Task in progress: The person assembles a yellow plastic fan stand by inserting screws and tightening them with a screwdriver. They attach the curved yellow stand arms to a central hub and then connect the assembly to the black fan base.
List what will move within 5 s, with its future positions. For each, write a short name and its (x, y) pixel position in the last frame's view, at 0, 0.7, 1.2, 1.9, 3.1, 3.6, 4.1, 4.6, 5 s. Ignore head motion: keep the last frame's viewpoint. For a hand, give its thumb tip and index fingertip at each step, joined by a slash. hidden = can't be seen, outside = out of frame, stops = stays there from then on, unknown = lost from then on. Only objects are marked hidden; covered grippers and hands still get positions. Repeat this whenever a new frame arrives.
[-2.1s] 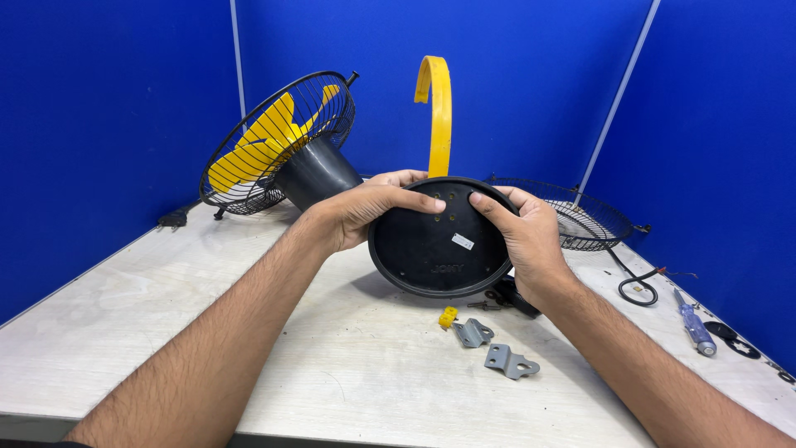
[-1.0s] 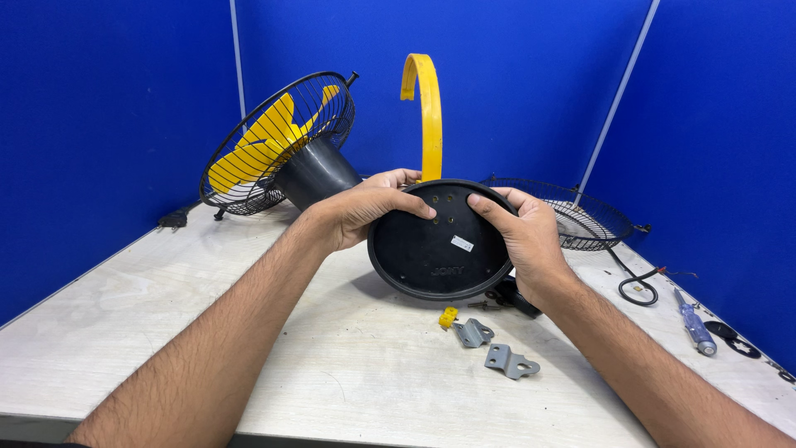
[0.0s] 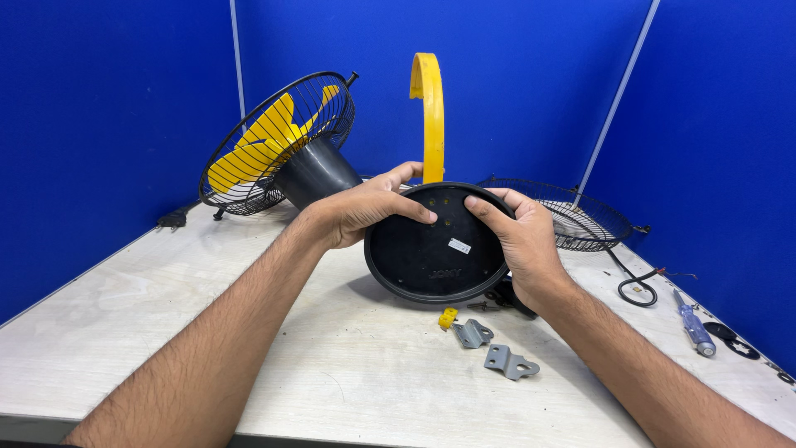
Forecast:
round black fan base: (440, 244) (438, 247) (438, 247) (438, 247) (409, 228) (405, 224) (394, 220) stops
curved yellow stand arm: (433, 111) (436, 114) (433, 113) (432, 112) (392, 97) (383, 94) (370, 92) stops
black-handled screwdriver: (510, 297) (510, 297) (510, 297) (510, 297) (510, 297) (510, 297) (511, 285) (520, 283) (520, 285)
left hand: (431, 222)/(428, 175) (434, 228)/(438, 183) (439, 226)/(438, 185) (440, 227)/(441, 189) (405, 208)/(403, 173) (399, 204)/(395, 169) (390, 202)/(385, 167) stops
right hand: (473, 202)/(470, 202) (468, 206)/(465, 205) (469, 206)/(467, 205) (469, 205)/(467, 204) (485, 227)/(483, 227) (489, 308)/(485, 295) (479, 268)/(474, 246) (496, 269)/(486, 246) (490, 269)/(480, 249)

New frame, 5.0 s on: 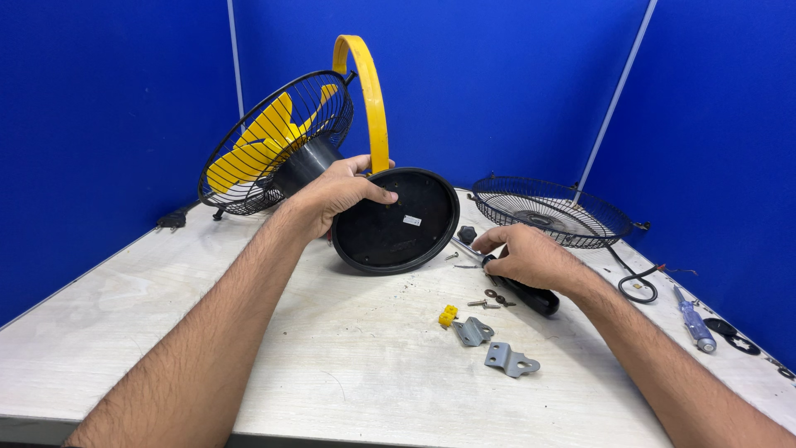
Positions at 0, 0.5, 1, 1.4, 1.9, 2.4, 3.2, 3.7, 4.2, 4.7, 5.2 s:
round black fan base: (396, 221) (397, 222) (408, 224) (419, 231) (420, 233) (420, 235) (423, 234) (419, 231) stops
curved yellow stand arm: (373, 93) (375, 94) (383, 94) (399, 96) (402, 97) (403, 98) (401, 97) (392, 95) stops
black-handled screwdriver: (519, 284) (501, 290) stops
small silver screw: (464, 266) (456, 264) (455, 210) (425, 199) (420, 198) (422, 194) (421, 198) (416, 196) (416, 193) stops
thin strand of wire: hidden hidden hidden (432, 230) (422, 226) (422, 224) (423, 231) (410, 231) (443, 224) (519, 241) (520, 241)
left hand: (392, 201)/(385, 168) (394, 203)/(387, 169) (407, 206)/(397, 171) (426, 209)/(417, 177) (427, 210)/(416, 178) (432, 213)/(426, 183) (433, 211)/(424, 180) (424, 210)/(418, 176) (425, 208)/(415, 174) (420, 207)/(408, 171) (418, 207)/(406, 172)
right hand: (490, 269)/(479, 248) (461, 268)/(464, 267) (463, 215)/(463, 212) (437, 200)/(428, 197) (429, 201)/(426, 199) (427, 192)/(426, 197) (429, 200)/(427, 200) (438, 201)/(440, 203) (447, 205)/(450, 206) (532, 227)/(533, 232) (534, 228)/(543, 226)

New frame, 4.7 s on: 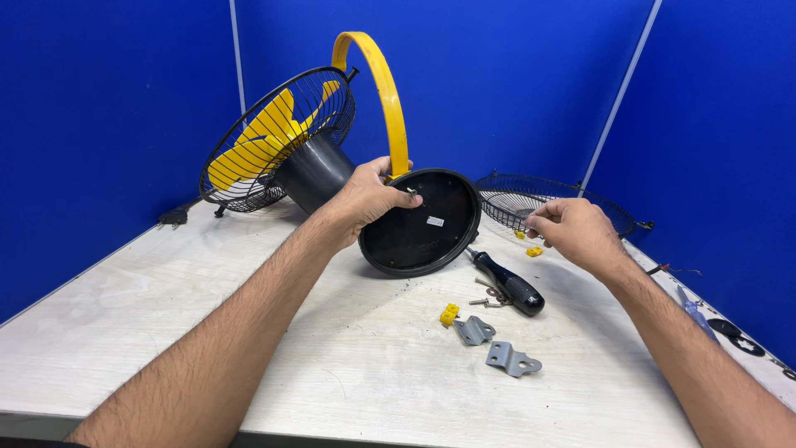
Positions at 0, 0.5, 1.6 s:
curved yellow stand arm: (388, 90) (387, 90) (371, 85)
black-handled screwdriver: (502, 279) (502, 279) (524, 234)
right hand: (533, 225)/(534, 230) (534, 226)/(544, 224) (512, 214)/(504, 233)

